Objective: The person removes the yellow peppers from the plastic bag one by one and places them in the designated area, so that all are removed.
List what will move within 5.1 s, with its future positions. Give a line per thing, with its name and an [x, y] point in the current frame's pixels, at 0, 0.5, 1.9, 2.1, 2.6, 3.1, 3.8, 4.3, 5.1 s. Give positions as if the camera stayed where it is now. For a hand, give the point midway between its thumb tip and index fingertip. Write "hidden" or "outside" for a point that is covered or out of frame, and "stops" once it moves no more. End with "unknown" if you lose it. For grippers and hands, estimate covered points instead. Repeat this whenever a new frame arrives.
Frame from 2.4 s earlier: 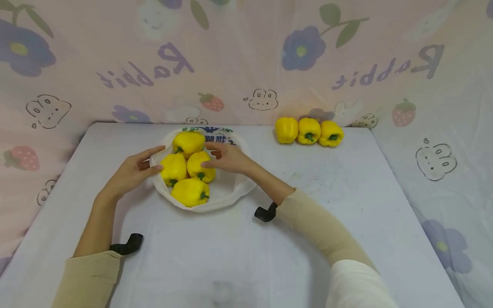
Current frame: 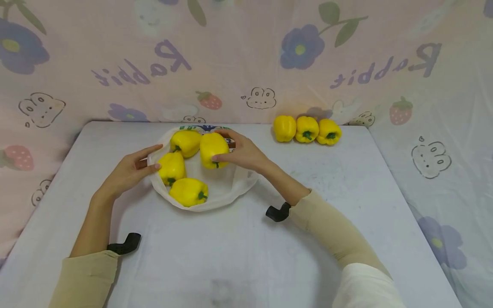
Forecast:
yellow bell pepper: [214, 151] [232, 144] [272, 148] [278, 148] [288, 150] stops
right hand: [214, 144] [234, 138] [276, 142] [282, 142] [292, 144] [294, 146] [295, 145] [298, 138] [276, 131]

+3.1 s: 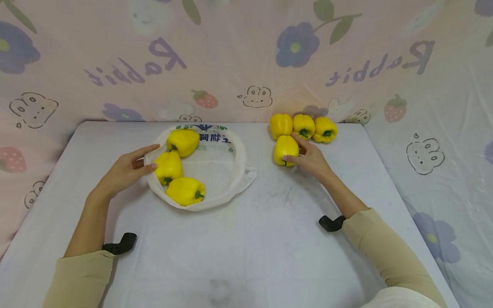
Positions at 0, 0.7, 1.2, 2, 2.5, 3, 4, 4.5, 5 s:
right hand: [290, 144] [291, 143] [295, 136] [272, 130] [249, 130] [230, 132] [203, 133] [195, 133] [190, 134]

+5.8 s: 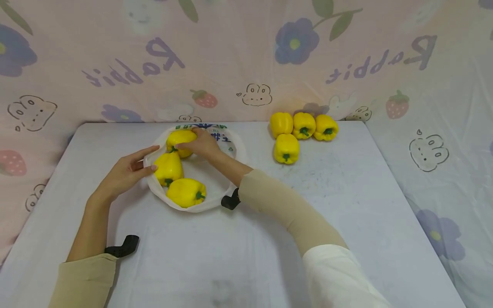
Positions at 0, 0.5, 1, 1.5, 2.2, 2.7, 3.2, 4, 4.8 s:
yellow bell pepper: [182, 143] [187, 143] [192, 142] [196, 139] [210, 131] [225, 126] [250, 117] [278, 119] [296, 128]
right hand: [186, 136] [192, 136] [195, 134] [198, 131] [212, 123] [228, 119] [254, 108] [284, 111] [304, 119]

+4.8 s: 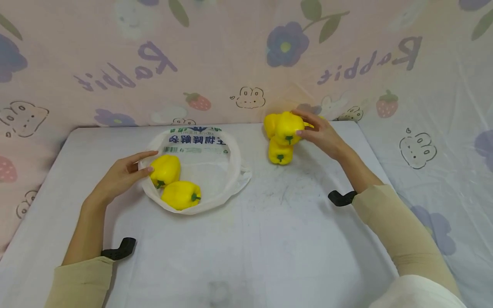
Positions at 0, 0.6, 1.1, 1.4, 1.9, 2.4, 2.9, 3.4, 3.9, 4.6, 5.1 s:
yellow bell pepper: [289, 129] [302, 132] [307, 139] [306, 144] [304, 148] stops
right hand: [297, 120] [311, 125] [316, 132] [315, 136] [312, 142] [312, 143] [316, 139] [316, 133] [305, 133] [271, 144] [249, 153]

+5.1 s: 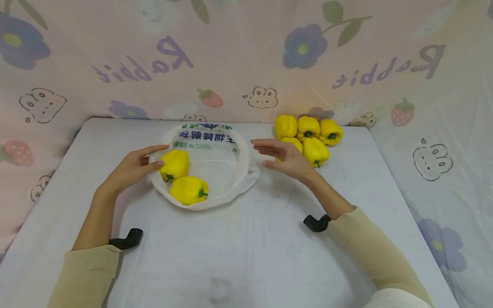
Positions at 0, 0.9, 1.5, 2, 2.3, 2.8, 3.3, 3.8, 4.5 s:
yellow bell pepper: [189, 190] [189, 190] [189, 190] [189, 190] [189, 190] [188, 190] [188, 191] [193, 187] [210, 169]
right hand: [260, 154] [228, 163] [211, 169] [196, 177] [190, 181] [187, 189] [187, 192] [191, 187] [211, 169]

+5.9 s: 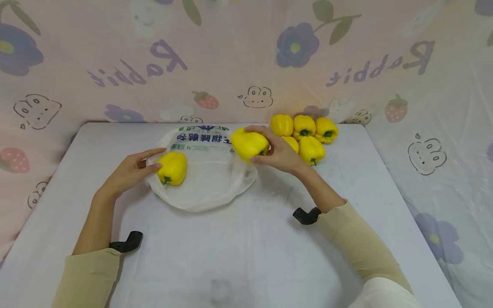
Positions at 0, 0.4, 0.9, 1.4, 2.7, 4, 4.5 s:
yellow bell pepper: [250, 145] [266, 143] [285, 143] [304, 135] [340, 138] [334, 151] [333, 151]
right hand: [250, 144] [267, 140] [287, 137] [305, 131] [345, 132] [340, 145] [341, 144]

